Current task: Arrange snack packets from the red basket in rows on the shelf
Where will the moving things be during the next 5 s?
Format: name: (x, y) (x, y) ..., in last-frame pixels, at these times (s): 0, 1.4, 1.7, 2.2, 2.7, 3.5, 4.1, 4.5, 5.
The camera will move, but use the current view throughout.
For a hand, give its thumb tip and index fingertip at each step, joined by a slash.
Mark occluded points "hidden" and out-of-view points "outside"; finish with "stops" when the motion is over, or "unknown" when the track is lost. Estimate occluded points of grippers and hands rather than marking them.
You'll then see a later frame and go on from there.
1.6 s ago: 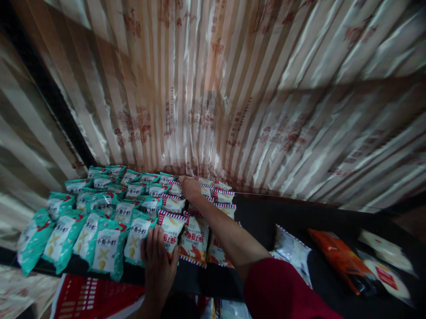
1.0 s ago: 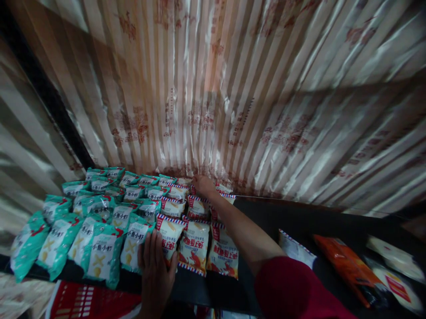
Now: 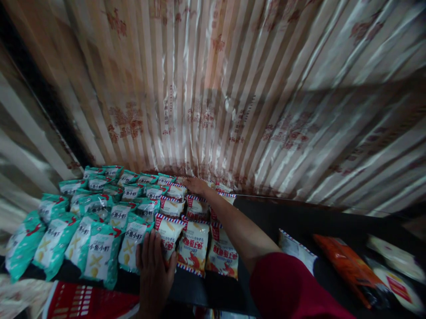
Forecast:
left hand: (171, 250)/(159, 235) (169, 259)/(157, 239) (170, 259)/(157, 239) (193, 272)/(199, 252) (199, 274)/(205, 258) (198, 271)/(205, 256) stops

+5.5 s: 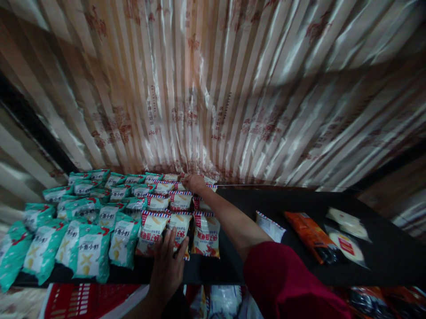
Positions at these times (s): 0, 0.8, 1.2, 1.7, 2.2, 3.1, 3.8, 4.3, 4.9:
left hand: (183, 254)/(188, 239) (184, 253)/(188, 238) (185, 253)/(188, 238) (184, 252)/(189, 238) (183, 255)/(188, 240) (183, 256)/(188, 240) (183, 258)/(188, 241) (197, 265)/(204, 250) (202, 263)/(205, 244)
right hand: (186, 183)/(186, 185) (189, 175)/(189, 176) (188, 177)/(186, 176) (187, 178)/(183, 176) (189, 172)/(189, 170) (214, 248)/(218, 231) (209, 248)/(214, 228) (211, 252)/(214, 231) (217, 229)/(217, 216)

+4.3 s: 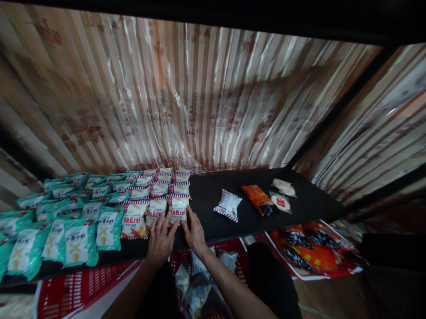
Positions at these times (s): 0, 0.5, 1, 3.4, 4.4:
right hand: (184, 221)/(186, 206) (190, 205)/(190, 196) (185, 206)/(183, 198) (185, 181)/(182, 177) unknown

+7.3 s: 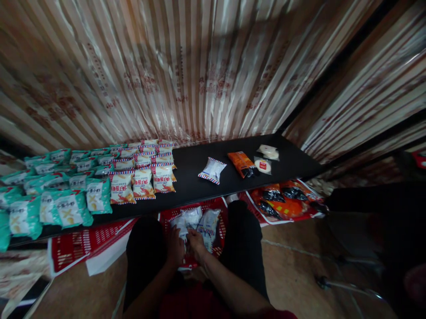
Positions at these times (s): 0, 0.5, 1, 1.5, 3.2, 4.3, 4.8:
cream and red shrimp snack packet: (181, 230) (186, 234) (187, 233) (189, 234) (188, 234) (191, 234) (187, 232)

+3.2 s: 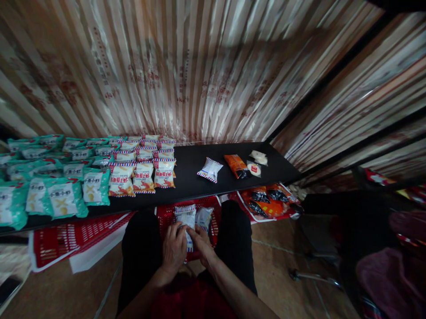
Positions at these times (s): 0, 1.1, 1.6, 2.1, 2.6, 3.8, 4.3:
left hand: (183, 235)/(188, 226) (188, 248)/(189, 227) (176, 244)/(185, 225) (173, 242)/(183, 225) (172, 240)/(184, 225) (183, 220)/(182, 220) (182, 209)/(181, 213)
right hand: (187, 227)/(186, 227) (191, 227)/(190, 230) (191, 226)/(188, 232) (190, 231)/(195, 218) (188, 235)/(183, 222) (195, 224)/(190, 227) (194, 225)/(186, 226)

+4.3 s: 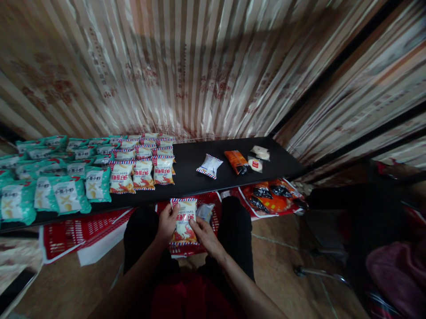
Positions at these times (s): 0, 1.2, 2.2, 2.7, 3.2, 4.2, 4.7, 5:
cream and red shrimp snack packet: (184, 221) (192, 203) (193, 162) (202, 161) (193, 152) (187, 140) stops
left hand: (180, 205)/(180, 209) (186, 208)/(186, 206) (186, 173)/(184, 168) (194, 171)/(193, 167) (187, 162)/(184, 159) (186, 153)/(183, 150) stops
right hand: (191, 220)/(185, 221) (198, 206)/(192, 203) (198, 166)/(196, 158) (206, 165)/(204, 161) (196, 158)/(197, 155) (190, 147)/(193, 141) (187, 147)/(187, 141) (186, 147)/(186, 140)

